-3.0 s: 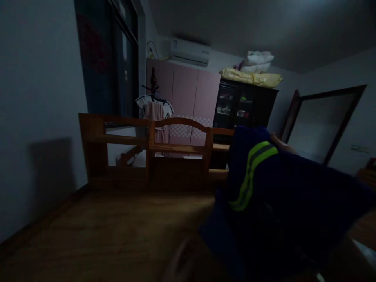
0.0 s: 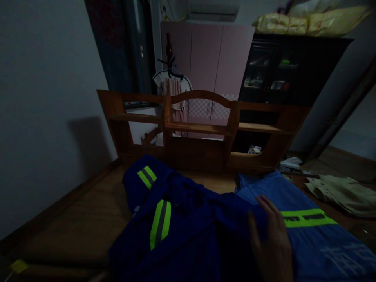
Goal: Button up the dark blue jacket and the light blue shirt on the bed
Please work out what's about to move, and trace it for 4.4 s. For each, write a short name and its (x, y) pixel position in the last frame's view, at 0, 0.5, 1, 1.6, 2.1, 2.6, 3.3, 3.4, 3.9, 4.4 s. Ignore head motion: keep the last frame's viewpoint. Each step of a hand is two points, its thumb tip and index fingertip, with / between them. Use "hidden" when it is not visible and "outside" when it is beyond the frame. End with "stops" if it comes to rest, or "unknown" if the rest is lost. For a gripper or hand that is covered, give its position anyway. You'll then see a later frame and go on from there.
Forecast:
dark blue jacket with reflective stripes: (188, 231) (191, 235) (208, 207) (205, 225) (207, 229) (204, 227) (200, 225) (201, 225) (208, 226) (207, 226)
right hand: (250, 217)/(256, 198) (204, 202)/(207, 198) (277, 150)/(275, 149) (278, 254)/(271, 240) (306, 257)/(297, 228) (252, 153)/(245, 143) (217, 221)/(216, 215) (225, 222)/(225, 221) (257, 206)/(274, 188) (258, 206)/(278, 192)

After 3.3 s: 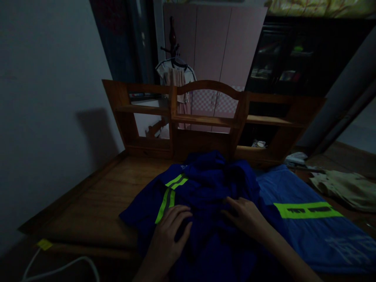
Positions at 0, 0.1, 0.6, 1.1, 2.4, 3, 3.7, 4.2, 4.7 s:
dark blue jacket with reflective stripes: (209, 213) (210, 213) (217, 215) (215, 215) (220, 216) stops
left hand: (189, 223)/(193, 215) (195, 215)/(202, 205) (195, 208)/(201, 200) (197, 205)/(200, 203) (178, 190)/(181, 185) (178, 195)/(176, 184) (194, 206)/(199, 199) (196, 208)/(197, 205) (190, 206)/(196, 197)
right hand: (225, 210)/(223, 205) (232, 211)/(232, 210) (265, 197)/(284, 181) (266, 197)/(287, 184) (236, 210)/(229, 197) (213, 206)/(209, 202) (211, 210)/(206, 208) (211, 210)/(206, 209) (209, 215)/(203, 213)

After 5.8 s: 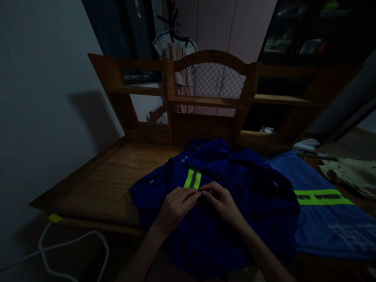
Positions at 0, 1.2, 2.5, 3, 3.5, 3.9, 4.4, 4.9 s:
left hand: (194, 200)/(203, 193) (199, 199)/(199, 197) (194, 190)/(198, 180) (197, 196)/(200, 189) (194, 194)/(199, 190) (192, 193)/(199, 184) (194, 196)/(200, 190) (195, 196)/(199, 193)
right hand: (204, 192)/(201, 191) (202, 193)/(202, 196) (204, 195)/(197, 194) (207, 190)/(203, 191) (207, 192)/(202, 191) (213, 198)/(201, 192) (205, 197)/(201, 194) (208, 196)/(198, 189)

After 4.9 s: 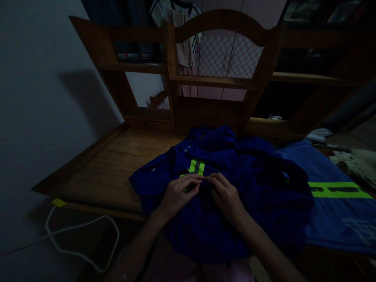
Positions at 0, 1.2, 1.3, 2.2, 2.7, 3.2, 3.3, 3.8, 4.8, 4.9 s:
left hand: (199, 186)/(204, 184) (181, 173)/(183, 160) (200, 186)/(207, 173) (196, 189)/(205, 179) (196, 191)/(207, 182) (198, 188)/(206, 181) (199, 185)/(206, 180) (198, 184)/(204, 179) (200, 193)/(208, 184) (199, 192)/(208, 183)
right hand: (213, 186)/(203, 178) (230, 201)/(219, 188) (231, 201)/(220, 188) (235, 188)/(226, 179) (208, 185)/(206, 184) (207, 184)/(205, 186) (207, 183)/(205, 186) (208, 184)/(202, 182) (208, 184)/(206, 185) (208, 183)/(207, 185)

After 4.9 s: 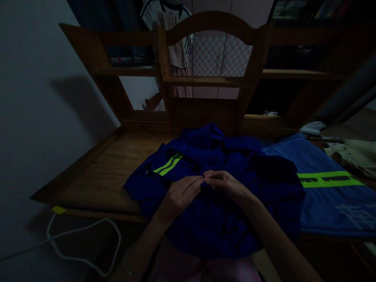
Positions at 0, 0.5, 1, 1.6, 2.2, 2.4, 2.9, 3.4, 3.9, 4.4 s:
left hand: (198, 190)/(206, 180) (194, 185)/(203, 179) (194, 183)/(203, 178) (186, 194)/(196, 189) (195, 190)/(182, 185) (193, 195)/(187, 189) (196, 188)/(193, 183) (196, 189)/(194, 187) (196, 194)/(201, 189) (200, 190)/(200, 185)
right hand: (206, 180)/(206, 183) (206, 177)/(208, 179) (203, 184)/(204, 184) (205, 181)/(205, 180) (202, 186)/(203, 184) (202, 188)/(203, 189) (204, 184)/(205, 186) (204, 186)/(203, 186) (204, 186)/(204, 187) (203, 182)/(205, 185)

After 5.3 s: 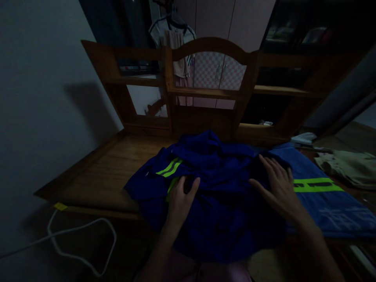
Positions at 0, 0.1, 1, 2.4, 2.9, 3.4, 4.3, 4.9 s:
dark blue jacket with reflective stripes: (211, 196) (212, 196) (170, 195) (175, 194) (180, 195) (184, 191) (192, 185) (191, 187)
left hand: (196, 181)/(194, 178) (198, 182)/(192, 179) (142, 170)/(137, 169) (158, 166)/(154, 164) (157, 178)/(162, 171) (165, 177)/(173, 171) (191, 172)/(192, 169) (192, 173)/(192, 173)
right hand: (252, 179)/(264, 157) (265, 171)/(288, 152) (193, 173)/(194, 166) (261, 159)/(259, 148) (198, 178)/(196, 177) (198, 173)/(194, 172) (199, 174)/(197, 171) (198, 170)/(198, 169)

